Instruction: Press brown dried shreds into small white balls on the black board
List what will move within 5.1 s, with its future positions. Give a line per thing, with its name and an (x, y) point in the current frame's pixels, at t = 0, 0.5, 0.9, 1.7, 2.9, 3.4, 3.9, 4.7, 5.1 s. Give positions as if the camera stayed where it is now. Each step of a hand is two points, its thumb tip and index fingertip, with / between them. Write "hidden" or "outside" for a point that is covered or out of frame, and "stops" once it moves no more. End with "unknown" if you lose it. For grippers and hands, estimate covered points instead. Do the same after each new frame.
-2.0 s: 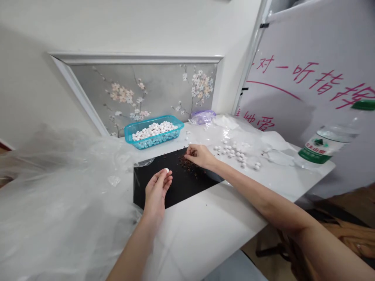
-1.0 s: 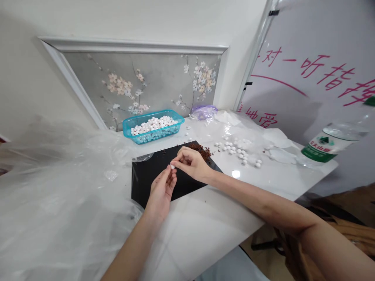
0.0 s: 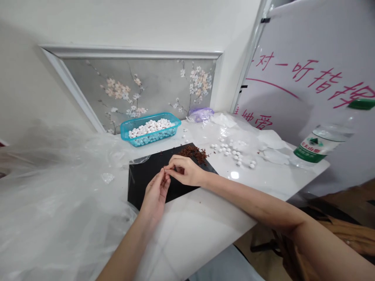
small white ball: (164, 169) (169, 171) (170, 171) (167, 171) (182, 145) hidden hidden hidden hidden
left hand: (164, 172)/(166, 170) (167, 172)/(168, 171) (167, 170)/(169, 171) (165, 170)/(166, 173) (164, 184)/(166, 189) (165, 176)/(166, 180) (168, 169)/(170, 171) (173, 178)/(174, 177) (174, 169)/(173, 170)
right hand: (167, 172)/(167, 173) (169, 163)/(170, 163) (170, 161)/(173, 164) (169, 173)/(167, 176) (179, 148)/(179, 146) (171, 176)/(170, 168) (168, 171)/(167, 169) (174, 161)/(172, 161) (176, 159)/(175, 160)

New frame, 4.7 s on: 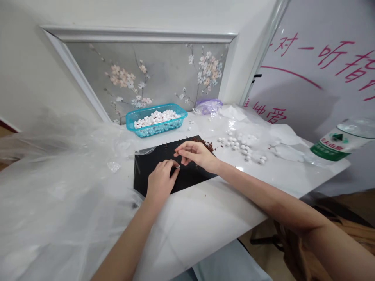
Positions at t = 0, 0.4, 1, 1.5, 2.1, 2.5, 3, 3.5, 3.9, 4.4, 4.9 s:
small white ball: (177, 165) (178, 161) (175, 159) (178, 160) (177, 160) (177, 160) (176, 160) (175, 161) (189, 128) hidden hidden
small white ball: hidden hidden hidden hidden hidden hidden hidden hidden (171, 168) (165, 160) (171, 162)
left hand: (177, 170)/(178, 169) (179, 161)/(177, 162) (175, 161)/(177, 158) (175, 163)/(178, 161) (176, 162)/(178, 161) (177, 162)/(178, 162) (173, 162)/(174, 162) (174, 161)/(175, 162) (171, 168)/(173, 169) (171, 166)/(168, 157) (174, 164)/(173, 163)
right hand: (178, 152)/(176, 152) (180, 151)/(180, 151) (179, 155)/(175, 155) (180, 156)/(178, 156) (179, 156)/(179, 156) (179, 157)/(178, 158) (176, 162)/(177, 158) (177, 160)/(176, 158) (183, 122)/(184, 123) (165, 159)/(170, 160) (194, 149)/(193, 148)

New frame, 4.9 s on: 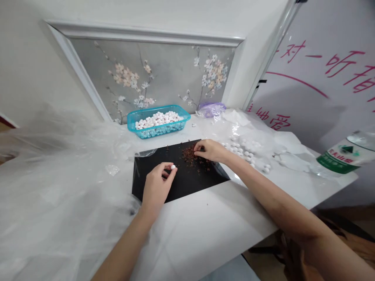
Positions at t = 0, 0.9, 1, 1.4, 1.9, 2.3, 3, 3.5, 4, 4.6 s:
small white ball: (173, 167) (175, 164) (174, 163) (174, 162) (172, 160) (172, 161) (154, 160) (163, 160) (175, 162) (174, 162)
left hand: (176, 169)/(175, 167) (176, 164)/(175, 164) (175, 163)/(175, 163) (174, 162)/(175, 162) (173, 162)/(174, 161) (173, 162)/(173, 160) (154, 161)/(155, 159) (163, 161)/(164, 159) (175, 165)/(177, 163) (173, 164)/(175, 164)
right hand: (197, 153)/(196, 152) (182, 155)/(181, 157) (180, 160)/(179, 162) (180, 160)/(180, 162) (178, 167)/(178, 165) (180, 163)/(180, 160) (183, 161)/(178, 158) (180, 156)/(179, 157) (181, 159)/(179, 160) (178, 165)/(177, 160)

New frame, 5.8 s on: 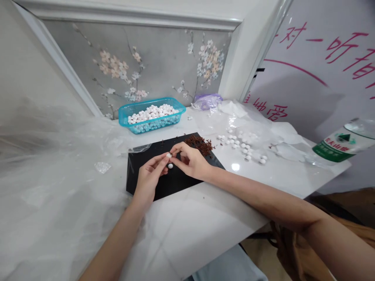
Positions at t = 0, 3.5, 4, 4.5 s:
handful of small white balls: hidden hidden (85, 186) (165, 165)
left hand: (169, 159)/(169, 154) (156, 172)/(162, 175) (147, 163)/(152, 168) (159, 163)/(159, 157)

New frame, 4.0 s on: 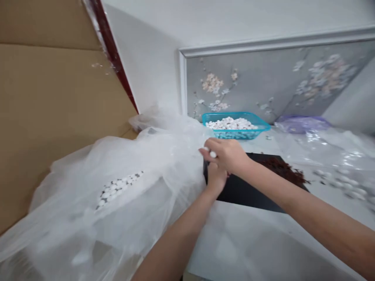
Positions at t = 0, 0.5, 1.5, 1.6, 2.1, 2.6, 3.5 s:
handful of small white balls: (212, 153) (246, 166) (262, 169) stops
small white ball: hidden hidden hidden hidden (241, 164) (240, 173) (247, 163)
left hand: (227, 157)/(227, 164) (240, 162)/(238, 157) (242, 162)/(235, 162) (239, 162)/(232, 170) (245, 169)/(236, 178) (238, 176)/(247, 173) (251, 162)/(247, 162)
right hand: (200, 151)/(207, 155) (238, 165)/(237, 164) (276, 163)/(272, 162) (278, 163)/(272, 163) (278, 161)/(273, 160) (272, 163)/(274, 163) (270, 160)/(271, 159)

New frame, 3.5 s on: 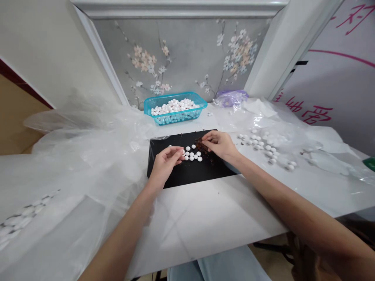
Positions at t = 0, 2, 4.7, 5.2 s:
small white ball: (182, 151) (199, 134) hidden hidden
left hand: (183, 150)/(183, 150) (184, 151)/(182, 137) unknown

